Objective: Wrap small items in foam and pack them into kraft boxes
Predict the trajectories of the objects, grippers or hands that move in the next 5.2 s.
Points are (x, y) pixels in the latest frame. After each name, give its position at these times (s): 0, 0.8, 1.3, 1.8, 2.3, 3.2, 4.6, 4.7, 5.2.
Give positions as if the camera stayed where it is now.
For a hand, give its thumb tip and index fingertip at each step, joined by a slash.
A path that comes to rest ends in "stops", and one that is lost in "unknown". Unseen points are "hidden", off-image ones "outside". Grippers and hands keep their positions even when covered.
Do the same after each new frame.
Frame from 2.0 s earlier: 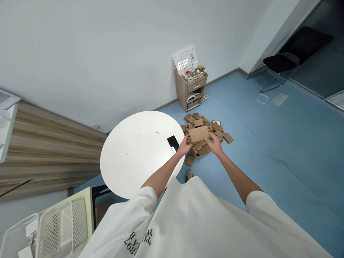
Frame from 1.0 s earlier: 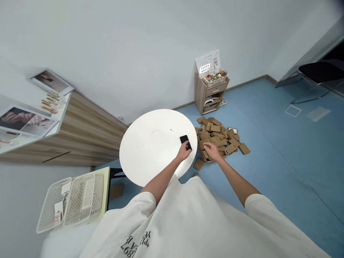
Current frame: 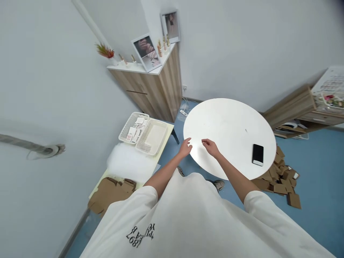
clear plastic hinged case: hidden (136, 144) (134, 145) (134, 139) (175, 131) (228, 143) (227, 143) (227, 143) (224, 144)
left hand: (192, 146)/(191, 138) (140, 149)/(139, 142) (138, 151)/(139, 143) (139, 146)/(139, 137) (175, 137)/(177, 129) (218, 153)/(219, 148) (219, 144)/(219, 144) (219, 144)/(220, 143) (216, 149)/(217, 146)
right hand: (204, 143)/(202, 142) (148, 145)/(148, 144) (145, 146)/(147, 145) (147, 138)/(149, 139) (184, 132)/(184, 134) (229, 149)/(226, 150) (228, 146)/(224, 146) (228, 146)/(224, 147) (228, 150)/(225, 149)

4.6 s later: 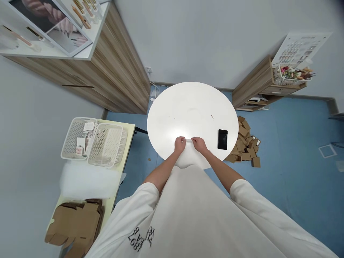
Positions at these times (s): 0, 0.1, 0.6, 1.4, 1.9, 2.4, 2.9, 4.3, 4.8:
left hand: (185, 140)/(185, 138) (185, 139)/(185, 138) (183, 144)/(184, 141) (184, 140)/(184, 138) (184, 140)/(185, 138) (182, 147)/(181, 139) (184, 150)/(183, 142) (85, 151)/(86, 146) (77, 139)/(77, 135)
right hand: (194, 140)/(190, 141) (193, 140)/(190, 141) (195, 143)/(192, 142) (192, 141)/(189, 143) (193, 144)/(190, 144) (195, 141)/(194, 137) (192, 149)/(190, 146) (119, 147)/(117, 146) (101, 143)/(101, 144)

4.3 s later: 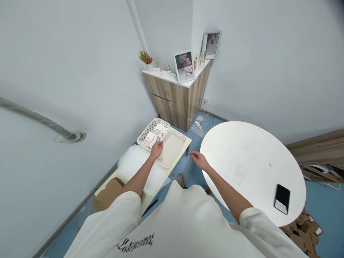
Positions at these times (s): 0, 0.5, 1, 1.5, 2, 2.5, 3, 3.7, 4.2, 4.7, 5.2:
white card of press-on nails: hidden (157, 125) (159, 125) (158, 126) (180, 131) (226, 160) (246, 174) (251, 181) (246, 180) stops
left hand: (162, 146)/(164, 142) (156, 133)/(156, 131) (161, 128)/(158, 125) (159, 129)/(158, 125) (181, 137)/(181, 129) (223, 166)/(226, 156) (243, 179)/(243, 167) (237, 182)/(234, 169) (237, 182)/(234, 173) (237, 180)/(235, 172) (237, 179)/(236, 172)
right hand: (193, 155)/(189, 154) (178, 145)/(176, 146) (175, 142)/(173, 142) (177, 143)/(175, 143) (188, 141)/(187, 141) (227, 163)/(226, 163) (247, 177)/(243, 177) (250, 185)/(250, 185) (247, 184)/(244, 181) stops

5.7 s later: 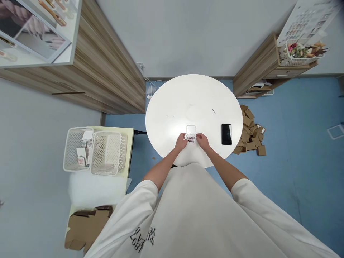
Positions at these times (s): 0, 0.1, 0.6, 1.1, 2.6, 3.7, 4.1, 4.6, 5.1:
clear plastic hinged case: (191, 135) (191, 135) (189, 134) (188, 136) (165, 134) stops
white card of press-on nails: (191, 139) (190, 138) (190, 138) (188, 137) (163, 135) stops
white foam wrap sheet: hidden hidden hidden hidden hidden (125, 187) (125, 187) (125, 187) (119, 194)
left hand: (187, 141)/(186, 134) (187, 138)/(185, 131) (186, 136)/(185, 128) (181, 145)/(184, 137) (159, 152)/(163, 142) (154, 190)/(154, 179) (130, 206)/(130, 195) (115, 211)/(119, 203) (109, 215)/(107, 203)
right hand: (197, 138)/(196, 135) (197, 136)/(196, 132) (195, 135)/(195, 128) (195, 143)/(193, 135) (168, 149)/(170, 137) (172, 179)/(169, 173) (148, 191)/(145, 185) (127, 204)/(125, 198) (118, 205)/(118, 201)

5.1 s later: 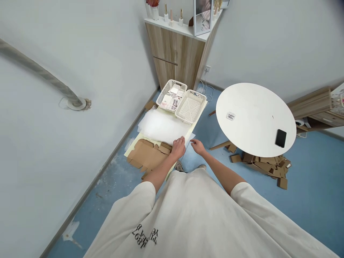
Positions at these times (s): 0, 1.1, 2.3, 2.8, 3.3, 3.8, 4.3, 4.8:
clear plastic hinged case: (231, 116) (231, 116) (231, 116) (231, 116) (231, 116) (231, 116) (231, 116) (248, 121)
white card of press-on nails: (231, 116) (231, 116) (231, 116) (231, 116) (231, 116) (231, 116) (231, 116) (248, 122)
white foam wrap sheet: (186, 140) (210, 134) (235, 126) (243, 122) (252, 116) stops
left hand: (184, 146)/(186, 137) (222, 143)/(222, 137) (238, 137)/(238, 132) (239, 128)/(245, 124) (243, 129)/(246, 126) (244, 130)/(246, 129) (232, 118)/(236, 114) (249, 122)/(253, 119)
right hand: (192, 143)/(190, 141) (243, 133)/(237, 131) (255, 136)/(251, 134) (258, 133)/(257, 132) (254, 129)/(252, 129) (256, 133)/(253, 130) (258, 133)/(254, 130) (258, 136)/(255, 133)

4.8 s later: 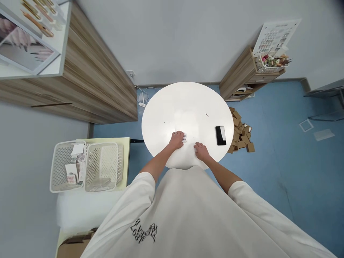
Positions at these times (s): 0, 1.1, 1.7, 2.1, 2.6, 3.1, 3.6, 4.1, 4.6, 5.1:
clear plastic hinged case: (183, 138) (188, 138) (186, 137) (190, 137) hidden hidden hidden hidden hidden hidden
white foam wrap sheet: (187, 132) (187, 130) (185, 129) (186, 129) (185, 136) (184, 135) (185, 137) (186, 141) (187, 139) (189, 138)
left hand: (181, 143)/(184, 136) (184, 137)/(186, 135) (185, 145)/(189, 141) (184, 141)/(188, 137) (186, 151)/(187, 145) (184, 141)/(184, 141) (183, 148)/(186, 138) (185, 151)/(186, 141) (184, 141)/(185, 140) (184, 143)/(184, 135)
right hand: (197, 152)/(194, 148) (197, 142)/(196, 142) (195, 135)/(194, 135) (197, 137)/(194, 134) (193, 149)/(189, 148) (190, 140)/(187, 139) (190, 141)/(187, 139) (190, 150)/(188, 143) (191, 140)/(189, 136) (197, 141)/(199, 137)

